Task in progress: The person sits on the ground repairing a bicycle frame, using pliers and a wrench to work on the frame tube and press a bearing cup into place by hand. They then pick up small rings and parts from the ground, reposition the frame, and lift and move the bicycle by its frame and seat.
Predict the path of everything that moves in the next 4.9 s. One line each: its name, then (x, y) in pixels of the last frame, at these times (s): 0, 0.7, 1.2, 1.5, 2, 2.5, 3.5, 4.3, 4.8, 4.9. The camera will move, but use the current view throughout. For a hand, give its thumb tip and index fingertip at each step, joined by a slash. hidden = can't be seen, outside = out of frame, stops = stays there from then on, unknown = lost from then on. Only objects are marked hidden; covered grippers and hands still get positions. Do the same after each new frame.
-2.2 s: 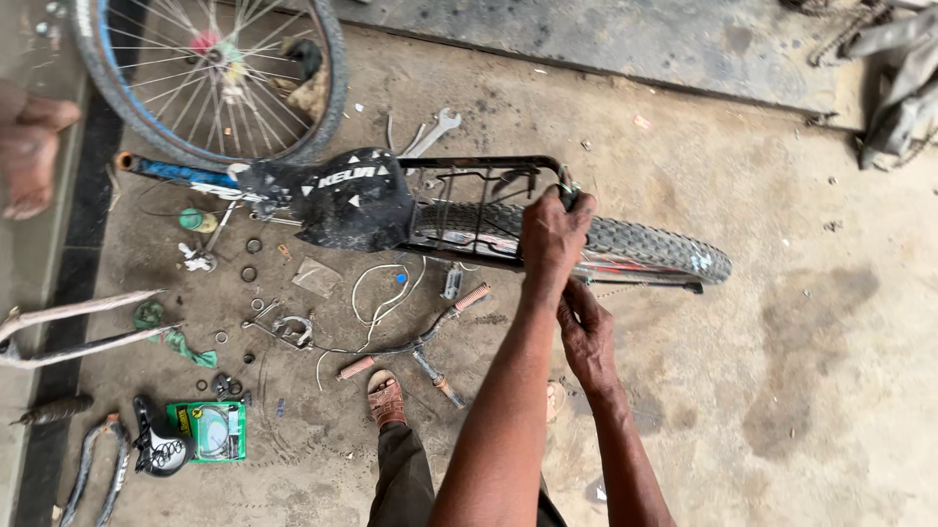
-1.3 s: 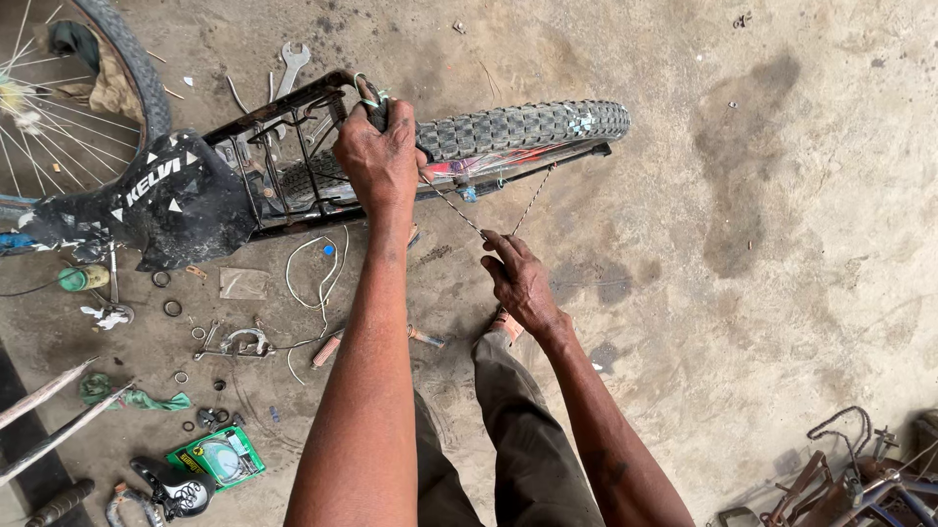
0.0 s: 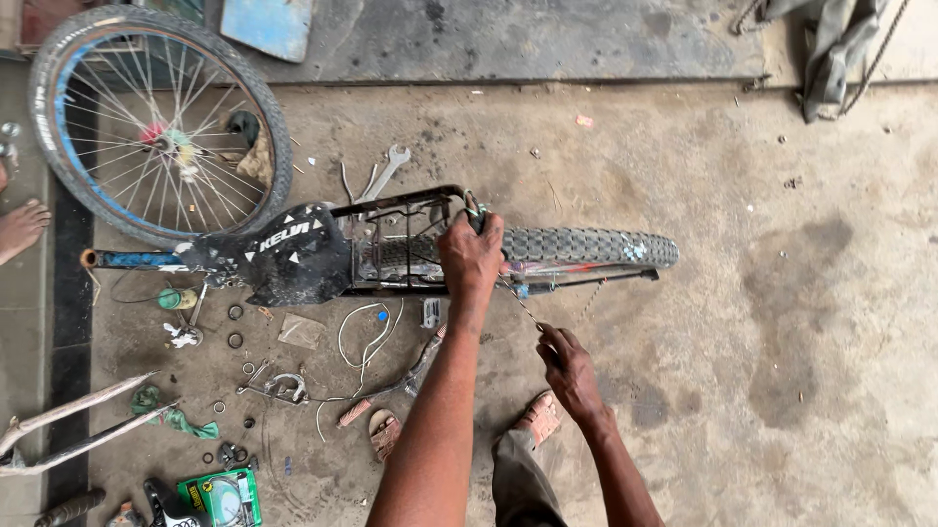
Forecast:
bicycle frame with seat, rack and rear wheel: (399, 249) (398, 245) (399, 246) (400, 249) (396, 255) (402, 255) (390, 264) (391, 255) (377, 252) (372, 253)
black and white striped cord: (545, 328) (512, 294) (565, 325) (540, 334) (601, 322) (599, 295) (588, 293) (568, 291) stops
left hand: (492, 211)/(489, 229) (501, 205)/(487, 218) (500, 205)/(484, 217) (490, 213)/(481, 231) (485, 217)/(488, 232) (476, 220)/(477, 237) (452, 233)/(478, 241) (448, 219)/(453, 229) (444, 208)/(455, 214) (442, 206)/(455, 209)
right hand: (540, 345)/(538, 323) (504, 307)/(506, 288) (563, 334)/(562, 312) (527, 359)/(533, 326) (599, 340)/(598, 307) (633, 306)/(628, 268) (602, 312)/(610, 269) (583, 336)/(580, 322) (490, 449)/(492, 432) (487, 440)/(490, 424)

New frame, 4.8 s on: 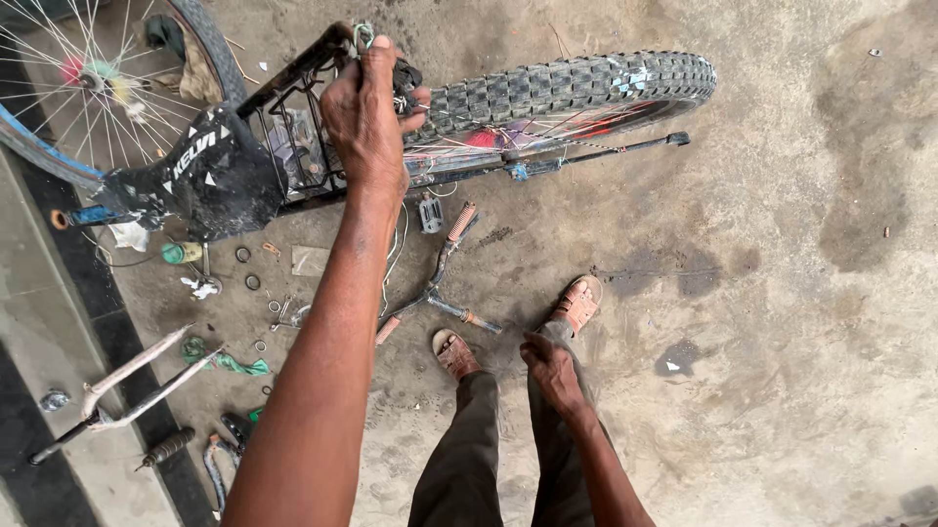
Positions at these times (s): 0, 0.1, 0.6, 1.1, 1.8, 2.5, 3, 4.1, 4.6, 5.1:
bicycle frame with seat, rack and rear wheel: (305, 135) (301, 139) (308, 132) (296, 112) (294, 113) (312, 115) (289, 118) (340, 122) (359, 122) (311, 119)
black and white striped cord: (586, 145) (586, 145) (586, 145) (501, 199) (529, 197) (556, 143) stops
left hand: (374, 47)/(402, 60) (371, 43)/(402, 52) (386, 38)/(408, 76) (397, 20)/(405, 47) (397, 17)/(408, 49) (417, 21)/(418, 61) (241, 233)/(192, 234) (168, 424)/(134, 427) (189, 447)/(151, 425) (364, 60)/(391, 72)
right hand: (519, 345)/(520, 327) (513, 337)/(515, 319) (453, 157)/(474, 106) (487, 205)/(491, 190) (523, 226)/(526, 192) (492, 305)/(487, 286) (393, 64)/(406, 37) (371, 74)/(382, 74) (204, 318)/(201, 315) (312, 382)/(309, 372)

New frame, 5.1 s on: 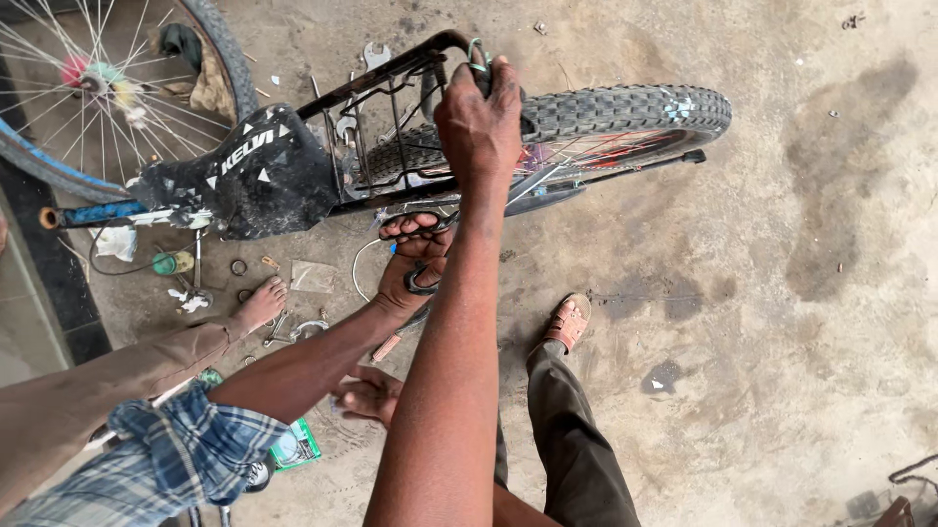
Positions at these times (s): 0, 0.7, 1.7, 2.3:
bicycle frame with seat, rack and rear wheel: (393, 139) (384, 139) (432, 135) (471, 140)
left hand: (454, 90)/(471, 102) (485, 64)/(478, 90) (482, 73)/(483, 95) (474, 68)/(472, 93)
right hand: (357, 395)/(351, 385) (459, 435)/(461, 420) (643, 242)/(644, 211) (576, 220)/(587, 185)

